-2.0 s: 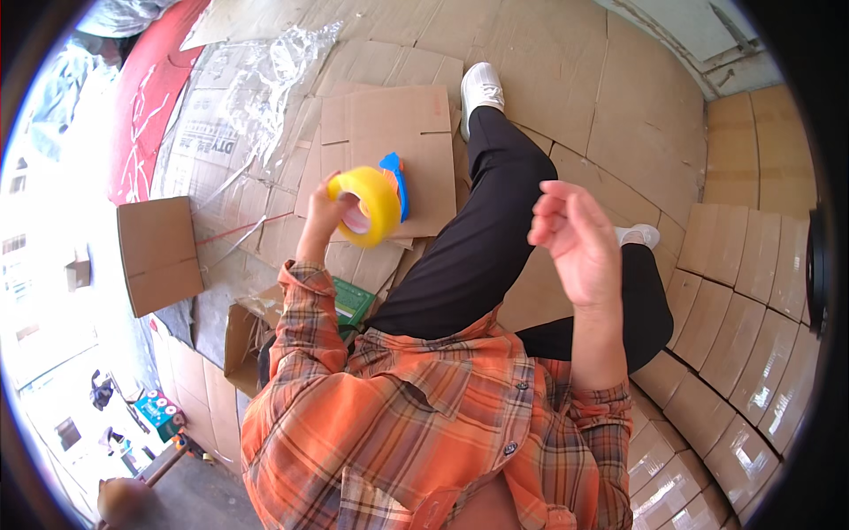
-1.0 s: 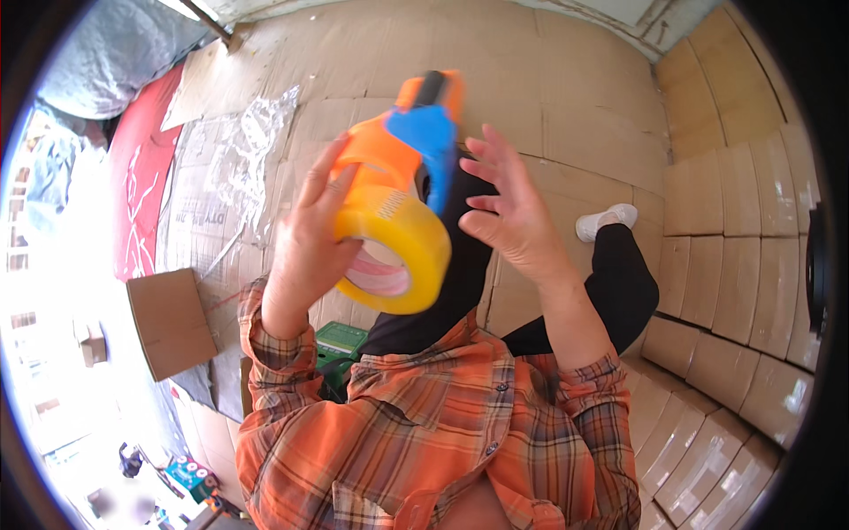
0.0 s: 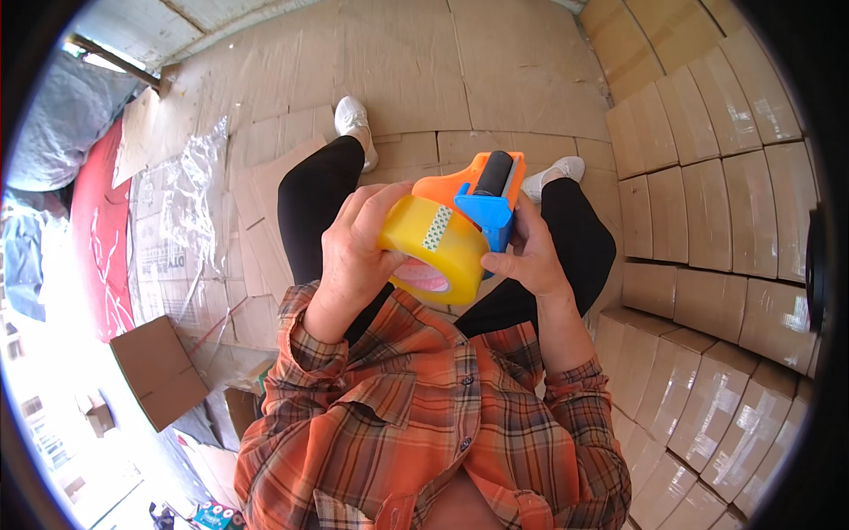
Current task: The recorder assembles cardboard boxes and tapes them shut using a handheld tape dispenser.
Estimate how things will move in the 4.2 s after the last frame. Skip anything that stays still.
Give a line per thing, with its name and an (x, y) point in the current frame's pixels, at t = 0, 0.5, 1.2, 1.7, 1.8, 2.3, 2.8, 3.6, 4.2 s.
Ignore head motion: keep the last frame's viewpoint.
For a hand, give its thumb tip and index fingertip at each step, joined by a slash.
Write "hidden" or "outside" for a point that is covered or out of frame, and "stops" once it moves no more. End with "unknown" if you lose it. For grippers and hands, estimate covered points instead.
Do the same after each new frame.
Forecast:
yellow packing tape roll: (432, 249) (437, 245) (455, 271) (455, 257) (455, 256) (461, 233) (469, 210) (474, 203) (475, 207)
orange and blue tape dispenser: (483, 199) (492, 227) (509, 276) (509, 278) (511, 279) (489, 282) (481, 260) (486, 249) (487, 251)
left hand: (406, 240)/(407, 191) (434, 262)/(414, 187) (454, 295)/(447, 203) (454, 285)/(439, 190) (453, 281)/(437, 185) (442, 256)/(448, 203) (433, 251)/(457, 224) (445, 247)/(451, 222) (446, 249)/(454, 222)
right hand: (480, 263)/(487, 185) (492, 286)/(488, 201) (521, 259)/(473, 234) (528, 263)/(483, 244) (495, 320)/(479, 239) (469, 305)/(484, 233) (461, 276)/(487, 222) (470, 263)/(483, 221) (467, 266)/(486, 220)

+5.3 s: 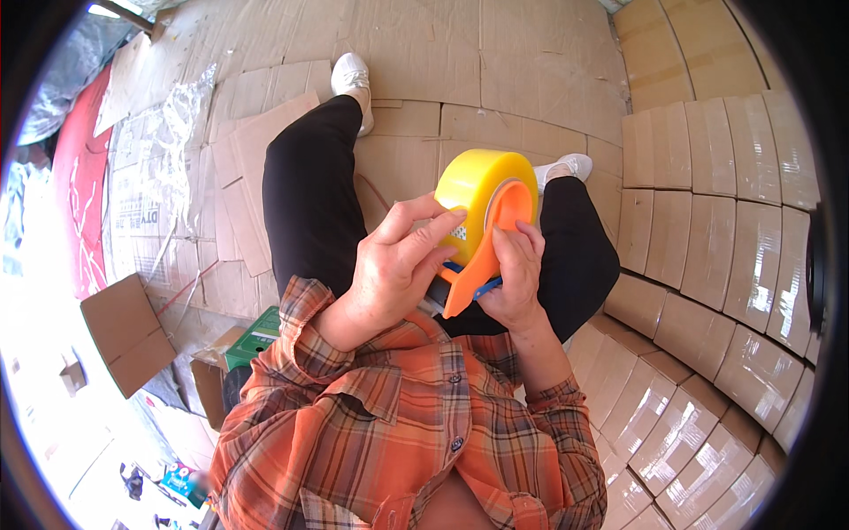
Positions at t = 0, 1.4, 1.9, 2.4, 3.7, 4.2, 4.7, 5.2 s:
yellow packing tape roll: (486, 204) (492, 208) (489, 208) (497, 204) stops
left hand: (445, 250)/(458, 219) (437, 214)/(453, 198) (431, 223)/(449, 200) (451, 238)/(445, 203) (454, 235)/(452, 224) (451, 232)/(447, 223) stops
right hand: (467, 264)/(492, 224) (466, 266)/(499, 241) (467, 266)/(495, 241) (468, 265)/(507, 235) stops

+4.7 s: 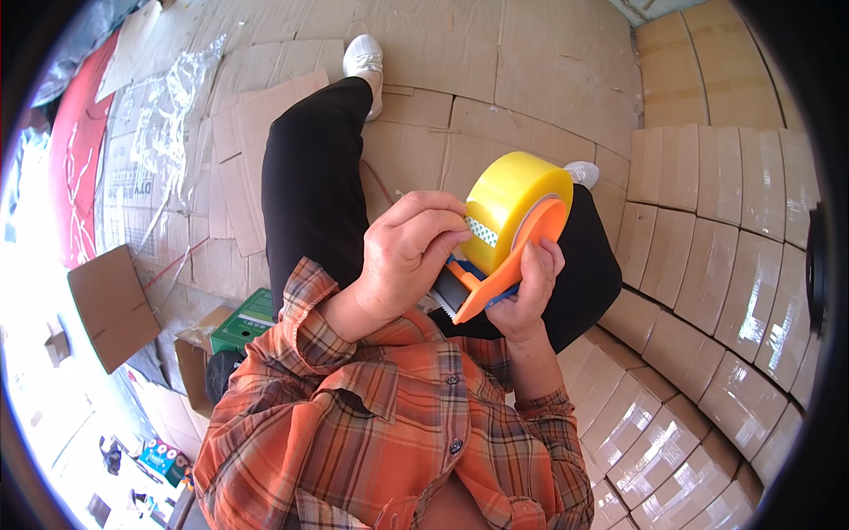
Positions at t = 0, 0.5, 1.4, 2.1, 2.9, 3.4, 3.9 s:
left hand: (462, 232)/(461, 224) (459, 230)/(457, 224) (452, 217)/(450, 204) (449, 209)/(450, 206) (455, 218)/(462, 202) (453, 213)/(452, 208) (459, 224)/(457, 216)

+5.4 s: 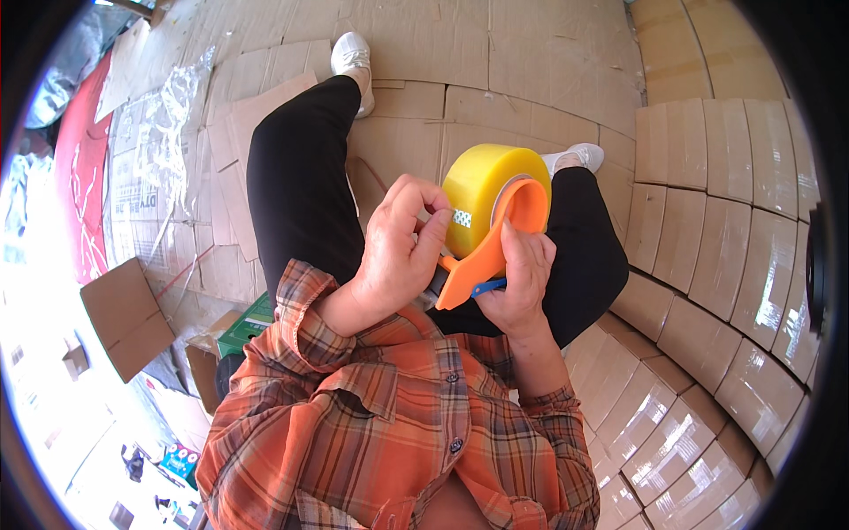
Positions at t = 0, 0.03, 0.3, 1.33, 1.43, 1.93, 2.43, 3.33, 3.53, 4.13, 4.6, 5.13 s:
yellow packing tape roll: (495, 201) (495, 201) (493, 203) (467, 207) (457, 210) (442, 273) (424, 291) (435, 300) (437, 306) (440, 297) (436, 283) (441, 279)
orange and blue tape dispenser: (488, 254) (488, 254) (487, 256) (478, 251) (475, 250) (489, 243) (465, 274) (452, 335) (453, 341) (456, 336) (455, 317) (470, 326)
left hand: (444, 214)/(440, 208) (443, 214)/(440, 208) (442, 218)/(441, 211) (442, 206)/(436, 200) (442, 203)/(436, 199) (442, 194)/(443, 197) (424, 224)/(422, 230) (423, 289)/(419, 286) (425, 298)/(422, 298) (425, 271)/(421, 271) (431, 272)/(427, 270) (439, 309)/(441, 310)
right hand: (466, 264)/(506, 218) (466, 264)/(506, 218) (464, 264)/(505, 220) (459, 284)/(500, 210) (467, 287)/(495, 210) (525, 236)/(480, 224) (493, 287)/(455, 267) (461, 374)/(458, 308) (464, 377)/(460, 312) (462, 370)/(457, 311) (468, 347)/(458, 296) (480, 355)/(461, 298)

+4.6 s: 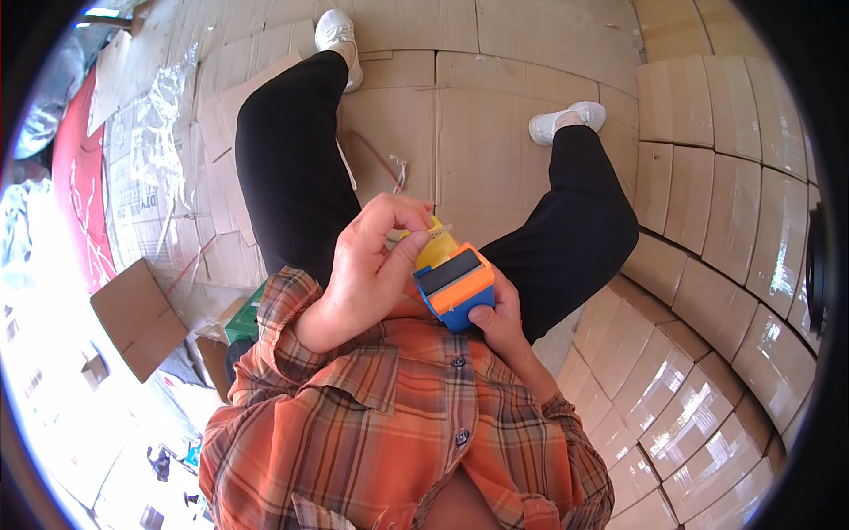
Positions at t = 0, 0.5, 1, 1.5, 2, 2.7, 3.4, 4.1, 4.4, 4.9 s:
orange and blue tape dispenser: (456, 284) (473, 292) (473, 295) (469, 289) (458, 294) (467, 299) (469, 299) (459, 303) (459, 300) (465, 307)
left hand: (424, 237)/(420, 234) (434, 274)/(436, 275) (434, 288)/(431, 294) (380, 264)/(374, 205) (414, 226)/(415, 210) (417, 269)/(417, 264) (427, 287)/(429, 290) (433, 290)/(430, 292) (419, 280)/(423, 275) (429, 296)/(430, 298)
right hand: (471, 314)/(459, 261) (484, 322)/(463, 264) (476, 326)/(462, 265) (486, 318)/(470, 256) (475, 326)/(461, 265) (467, 329)/(460, 268) (474, 325)/(462, 265) (457, 323)/(457, 270) stops

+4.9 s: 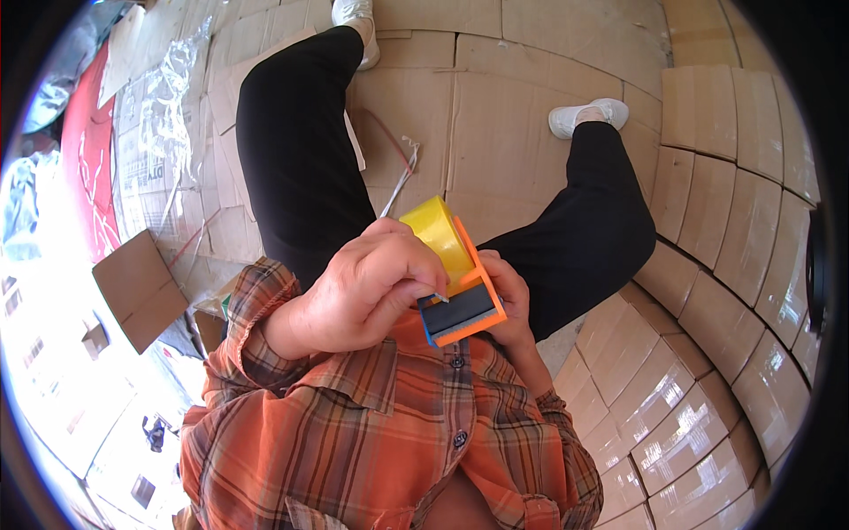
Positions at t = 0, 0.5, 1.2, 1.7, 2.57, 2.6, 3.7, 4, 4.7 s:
yellow packing tape roll: (436, 235) (437, 226) (443, 217) (465, 205) (460, 208) (458, 208) (419, 229) (412, 227) hidden
orange and blue tape dispenser: (467, 299) (460, 291) (450, 277) (457, 260) (455, 259) (454, 259) (435, 270) (441, 266) (433, 267)
left hand: (428, 287)/(429, 289) (426, 270)/(428, 268) (427, 241)/(421, 242) (439, 217)/(433, 225) (406, 251)/(412, 229) (408, 255)/(418, 223) (380, 235)/(390, 187) (385, 214)/(393, 169) (364, 217)/(362, 180)
right hand: (461, 316)/(466, 263) (461, 323)/(465, 254) (444, 316)/(465, 249) (439, 295)/(475, 238) (444, 296)/(477, 238) (443, 296)/(476, 239) (443, 305)/(457, 247) (454, 294)/(455, 245) (445, 287)/(451, 247)

